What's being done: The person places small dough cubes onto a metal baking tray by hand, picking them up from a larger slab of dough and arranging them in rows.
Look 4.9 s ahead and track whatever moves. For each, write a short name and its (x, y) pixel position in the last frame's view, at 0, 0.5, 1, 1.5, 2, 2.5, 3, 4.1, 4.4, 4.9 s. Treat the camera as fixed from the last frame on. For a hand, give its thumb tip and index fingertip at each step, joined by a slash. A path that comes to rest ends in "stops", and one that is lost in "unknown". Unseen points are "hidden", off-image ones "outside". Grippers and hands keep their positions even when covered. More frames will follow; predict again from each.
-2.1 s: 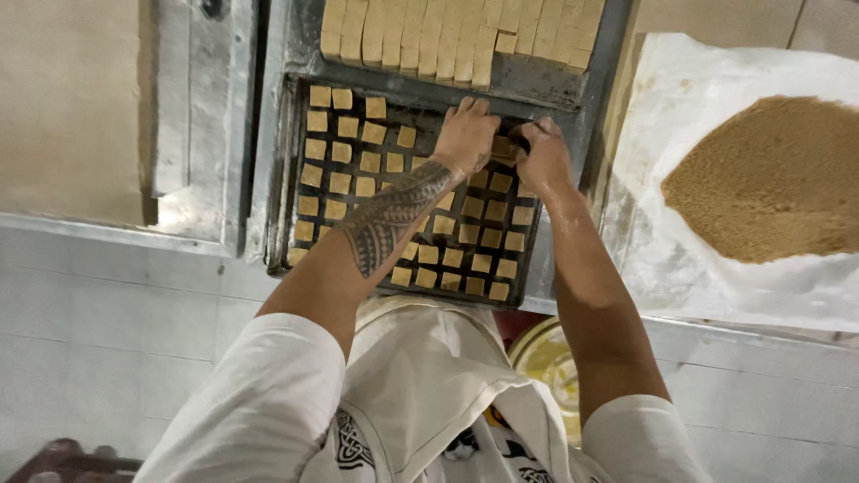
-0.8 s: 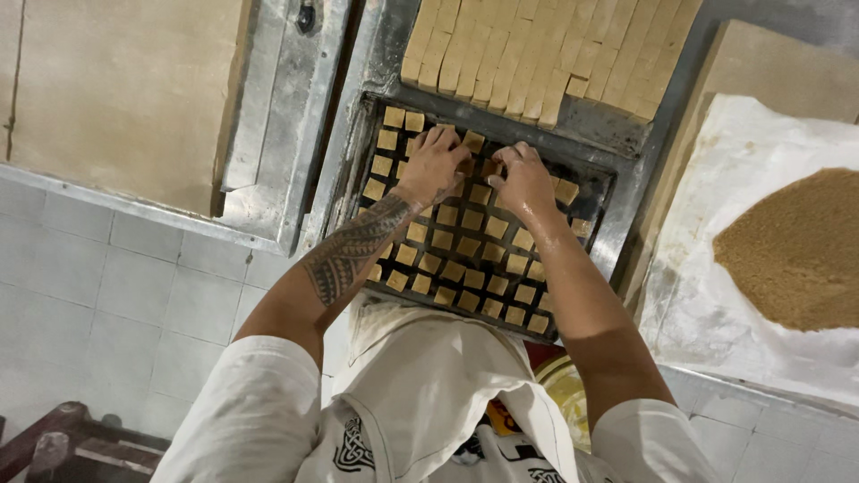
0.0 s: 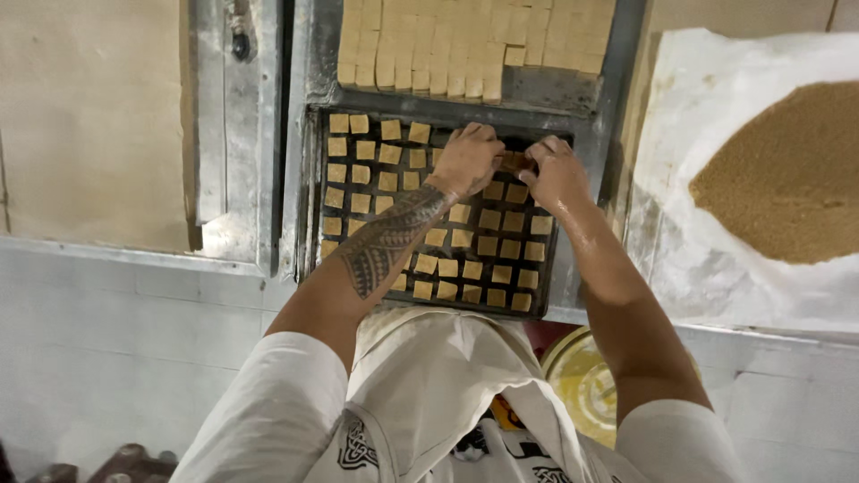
left hand: (494, 162)/(497, 153) (477, 137)/(465, 136) (437, 134)/(430, 128) (436, 148)/(441, 117) (482, 171)/(479, 145) (486, 161)/(485, 161) (477, 126)/(473, 130) (442, 134)/(433, 136) (452, 135)/(435, 138) (451, 138)/(458, 119)
right hand: (523, 173)/(531, 157) (532, 156)/(537, 149) (474, 148)/(481, 140) (522, 169)/(528, 140) (517, 176)/(518, 146) (525, 164)/(528, 153) (534, 156)/(536, 154) (493, 144)/(495, 135) (502, 171)/(501, 166) (503, 174)/(509, 150)

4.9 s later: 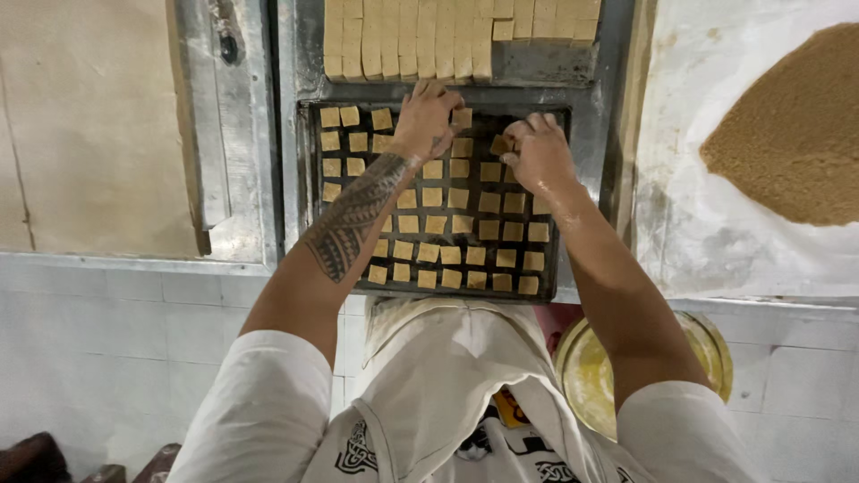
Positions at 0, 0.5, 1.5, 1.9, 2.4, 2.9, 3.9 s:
dough cube: hidden hidden hidden hidden hidden (507, 83) (475, 124)
left hand: (449, 128)/(454, 108) (455, 156)/(454, 136) (485, 152)/(483, 127) (366, 217)/(363, 206) (317, 241)/(319, 234) (318, 245)/(319, 237) (379, 239)/(380, 229)
right hand: (504, 161)/(509, 135) (491, 158)/(497, 134) (527, 142)/(534, 118) (490, 69)/(503, 67) (488, 63)/(513, 73) (504, 87)/(511, 67) (473, 128)/(478, 104)

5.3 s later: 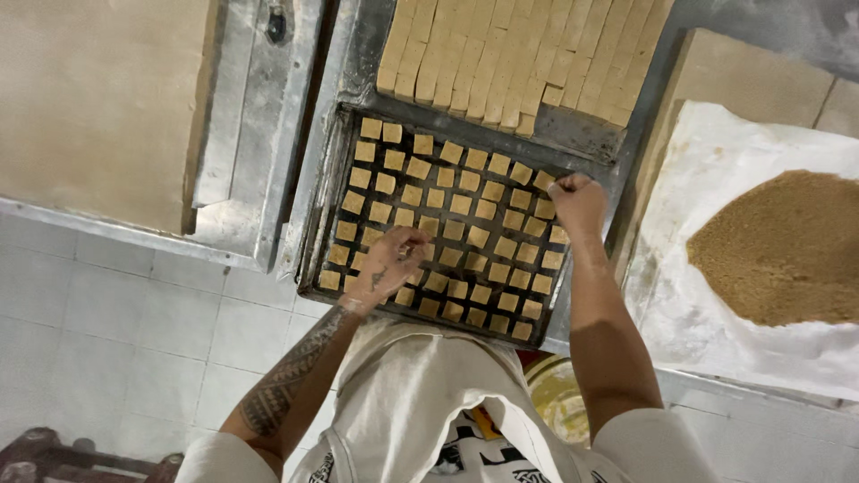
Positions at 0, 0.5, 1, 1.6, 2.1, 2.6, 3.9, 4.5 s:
dark metal baking tray: (443, 225) (443, 225) (443, 225) (443, 225) (443, 225) (443, 225) (454, 332) outside
dough cube: hidden (532, 122) (548, 115) (567, 191) (558, 181) (558, 181) (558, 181) hidden
left hand: (423, 249)/(425, 239) (411, 251)/(413, 241) (410, 247)/(413, 239) (437, 244)/(438, 233) (419, 259)/(420, 252) (311, 276)/(308, 259) (330, 353)/(338, 342) (438, 424)/(437, 429)
right hand: (550, 186)/(557, 188) (532, 129)/(548, 134) (556, 115)/(564, 108) (572, 202)/(580, 183) (588, 193)/(596, 183) (538, 303)/(546, 301) (489, 439)/(502, 422) outside

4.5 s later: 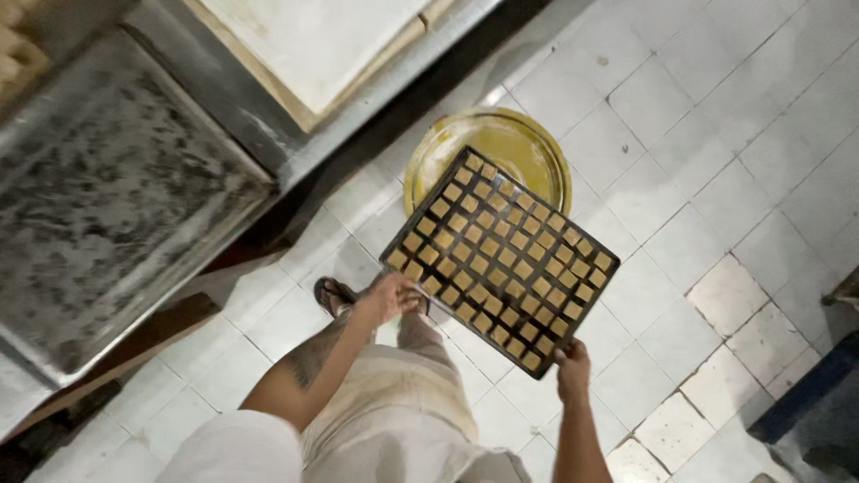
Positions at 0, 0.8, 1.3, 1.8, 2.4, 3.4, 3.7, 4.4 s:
dark metal baking tray: (501, 262) (543, 241) (543, 257) (527, 56) stops
small stack of dough cubes: hidden hidden hidden hidden hidden outside outside (207, 147)
left hand: (409, 277)/(414, 282) (430, 290)/(430, 293) (312, 344)/(314, 334) (123, 268)/(125, 256) (90, 257)/(99, 248) (92, 240)/(95, 232) (97, 238)/(104, 228) (125, 221)/(124, 207)
right hand: (555, 345)/(561, 332) (557, 332)/(562, 333) (550, 308)/(562, 302) (387, 140)/(386, 119) outside outside outside outside

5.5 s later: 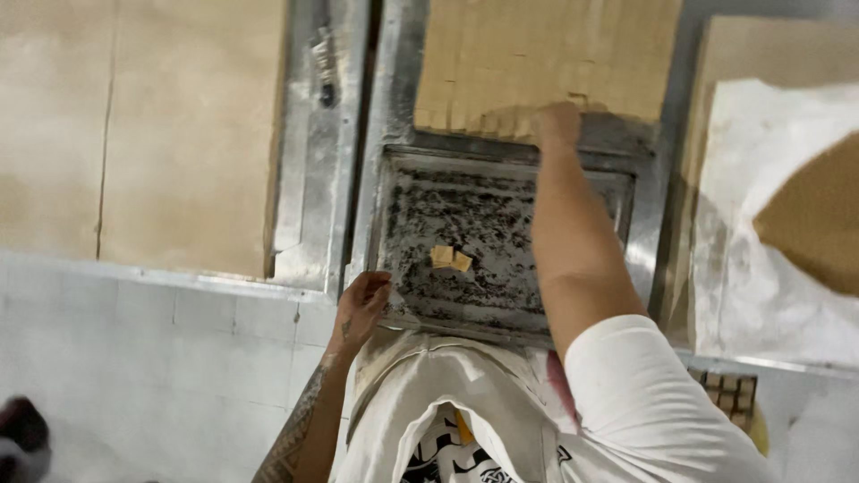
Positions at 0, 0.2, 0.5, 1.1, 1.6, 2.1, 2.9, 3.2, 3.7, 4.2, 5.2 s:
small stack of dough cubes: (450, 258) (450, 258) (450, 258) (450, 258) (450, 258) (450, 258) (450, 258) (450, 258) (450, 258) (450, 258) (408, 233)
clump of dough cubes: hidden (538, 126) (554, 143) (507, 238) stops
dough cube: hidden hidden hidden (555, 107) (547, 112) (522, 182) (428, 308) (388, 311) (366, 308) (377, 306) (377, 306)
left hand: (385, 286)/(387, 278) (392, 282)/(394, 275) (393, 273)/(394, 268) (422, 241)/(423, 232) (382, 281)/(383, 273) (393, 273)/(392, 256) (416, 260)/(408, 262) (376, 292)/(383, 282) (371, 311)/(373, 284) (399, 280)/(397, 257) (397, 221)/(398, 228)
right hand: (538, 112)/(544, 116) (544, 122)/(547, 132) (556, 137)/(559, 142) (553, 178)/(560, 170) (550, 114)/(561, 118) (536, 185)/(546, 177) (442, 301)/(449, 293) (405, 305)/(407, 291) (397, 313)/(400, 289) (443, 270)/(448, 257) (424, 240)/(422, 221)

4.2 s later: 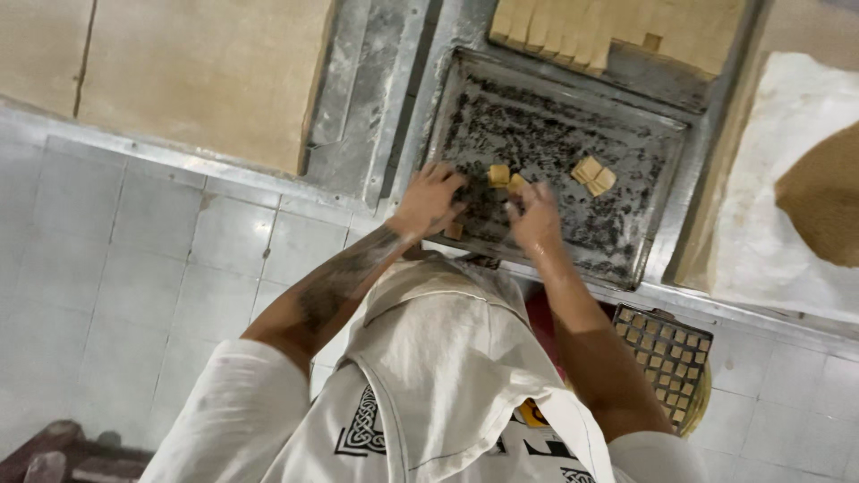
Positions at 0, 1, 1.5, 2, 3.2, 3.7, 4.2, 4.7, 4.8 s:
small stack of dough cubes: (506, 178) (477, 160) (501, 181) (501, 181) (504, 179) (500, 173) (500, 173) (502, 178) (498, 180)
left hand: (460, 208)/(462, 184) (464, 145)/(459, 154) (471, 238)/(473, 225) (461, 248)/(468, 223) (482, 175)/(477, 172) (508, 226)/(503, 215) (496, 246)/(501, 223) (482, 188)/(488, 169) (480, 181)/(486, 166)
right hand: (505, 205)/(512, 192) (494, 170)/(493, 149) (504, 210)/(505, 201) (488, 252)/(494, 231) (513, 177)/(518, 174) (541, 231)/(543, 228) (519, 251)/(527, 228) (508, 192)/(513, 177) (506, 191)/(510, 169)

